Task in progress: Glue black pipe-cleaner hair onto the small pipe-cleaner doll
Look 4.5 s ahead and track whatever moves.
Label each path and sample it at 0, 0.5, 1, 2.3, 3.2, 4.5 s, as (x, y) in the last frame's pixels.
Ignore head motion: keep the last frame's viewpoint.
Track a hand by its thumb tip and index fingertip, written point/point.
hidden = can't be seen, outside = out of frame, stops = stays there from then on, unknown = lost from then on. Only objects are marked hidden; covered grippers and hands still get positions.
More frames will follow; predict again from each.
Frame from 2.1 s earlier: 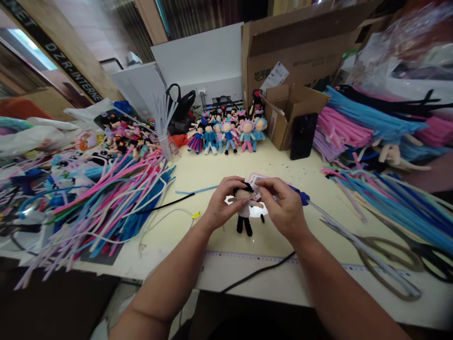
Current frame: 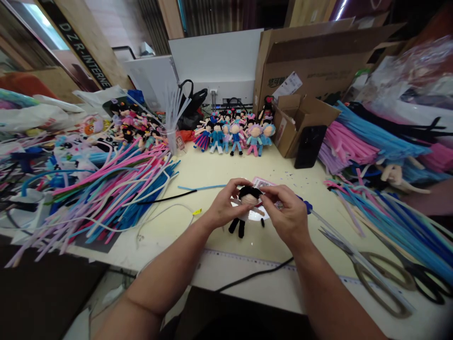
right hand: (264, 196)/(259, 190) (261, 197)/(254, 196) (261, 196)/(258, 193) (266, 195)/(264, 199) (262, 198)/(263, 203) (265, 192)/(265, 198)

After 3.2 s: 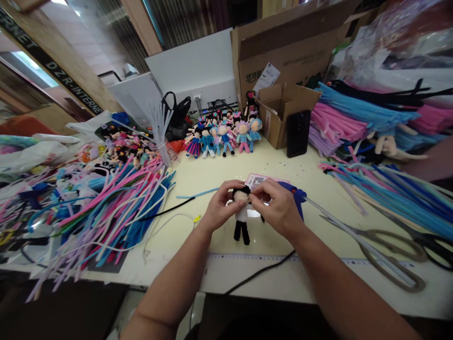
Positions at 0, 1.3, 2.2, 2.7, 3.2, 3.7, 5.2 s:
small pipe-cleaner doll with white shirt and black trousers: (241, 213) (238, 211) (221, 194) (224, 197) (224, 193) (228, 190) (230, 193)
blue hot glue gun: (297, 195) (297, 195) (297, 195) (293, 198) (296, 183) (272, 184) (269, 189)
short black pipe-cleaner piece: (248, 191) (252, 192) (248, 205) (245, 209) stops
left hand: (244, 203)/(244, 187) (240, 202)/(239, 188) (216, 181)/(213, 170) (222, 189)/(222, 175) (225, 187)/(224, 174) (233, 190)/(229, 175) (235, 192)/(233, 178)
right hand: (254, 195)/(255, 200) (254, 188)/(256, 194) (247, 207)/(252, 212) (292, 206)/(302, 207) (289, 186)/(287, 188) (267, 188)/(263, 195) (262, 192)/(262, 200)

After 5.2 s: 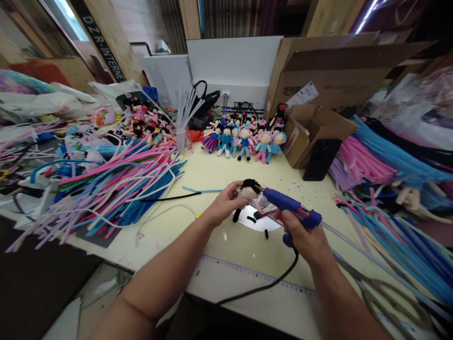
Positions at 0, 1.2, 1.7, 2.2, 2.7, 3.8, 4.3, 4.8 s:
right hand: (280, 210)/(275, 217) (280, 209)/(276, 218) (283, 207)/(274, 211) (282, 207)/(273, 207) (282, 207)/(274, 201) (280, 207)/(273, 215) (281, 207)/(273, 205) (281, 207)/(273, 203)

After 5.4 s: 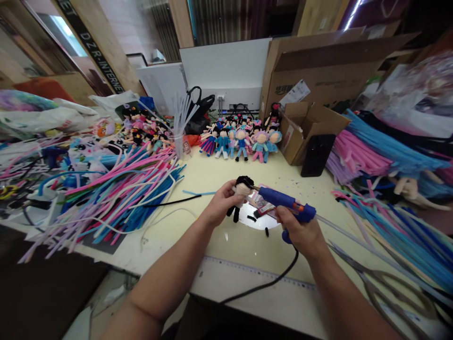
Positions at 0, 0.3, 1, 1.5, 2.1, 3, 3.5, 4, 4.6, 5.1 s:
blue hot glue gun: (286, 204) (285, 204) (285, 205) (286, 205) (286, 204) (287, 205) (286, 205) (300, 210) (314, 215) (315, 214)
right hand: (275, 206)/(269, 208) (275, 207)/(271, 213) stops

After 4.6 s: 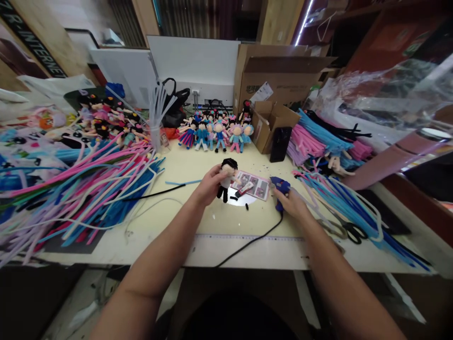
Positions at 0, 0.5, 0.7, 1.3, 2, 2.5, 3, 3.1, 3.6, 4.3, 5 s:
small pipe-cleaner doll with white shirt and black trousers: (226, 180) (225, 180) (220, 178) (224, 181) (225, 183) (227, 187) (229, 190) (229, 190) (229, 190) (228, 192) (232, 195)
short black pipe-cleaner piece: (234, 198) (234, 198) (234, 198) (245, 173) (248, 171) (244, 173) (241, 175) stops
left hand: (230, 172)/(231, 168) (228, 172)/(230, 169) (222, 169)/(225, 169) (227, 172)/(228, 170) (230, 177)/(228, 172) (233, 181)/(231, 171) (236, 183)/(232, 175) (236, 183)/(233, 173) (236, 183)/(234, 173) (236, 183)/(233, 172) (235, 186)/(237, 176)
right hand: (274, 189)/(276, 192) (256, 205)/(253, 207) (242, 196)/(239, 198) (245, 176)/(244, 172) (246, 174)/(246, 173) (248, 176)/(243, 171) (247, 177)/(241, 175) (247, 178)/(241, 175) stops

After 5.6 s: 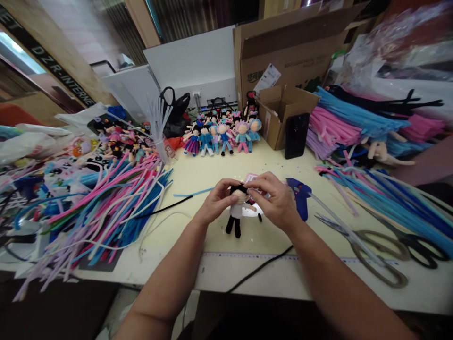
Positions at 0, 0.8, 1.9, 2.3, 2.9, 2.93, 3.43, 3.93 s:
small pipe-cleaner doll with white shirt and black trousers: (236, 210) (237, 209) (238, 208) (237, 209) (231, 219) (232, 218) (228, 225) (228, 230)
short black pipe-cleaner piece: (245, 190) (245, 189) (245, 190) (248, 190) (254, 175) (254, 175) (254, 183) (275, 200)
left hand: (238, 198)/(239, 185) (239, 199)/(239, 184) (240, 198)/(239, 183) (241, 198)/(238, 178) (241, 204)/(243, 187) (240, 204)/(243, 187) (246, 206)/(248, 191) (145, 140)/(147, 151)
right hand: (251, 190)/(244, 188) (250, 190)/(250, 192) (253, 190)/(255, 196) (253, 189)/(256, 195) (258, 181)/(263, 183) (258, 181)/(262, 182) (256, 189)/(262, 192) (276, 205)/(282, 206)

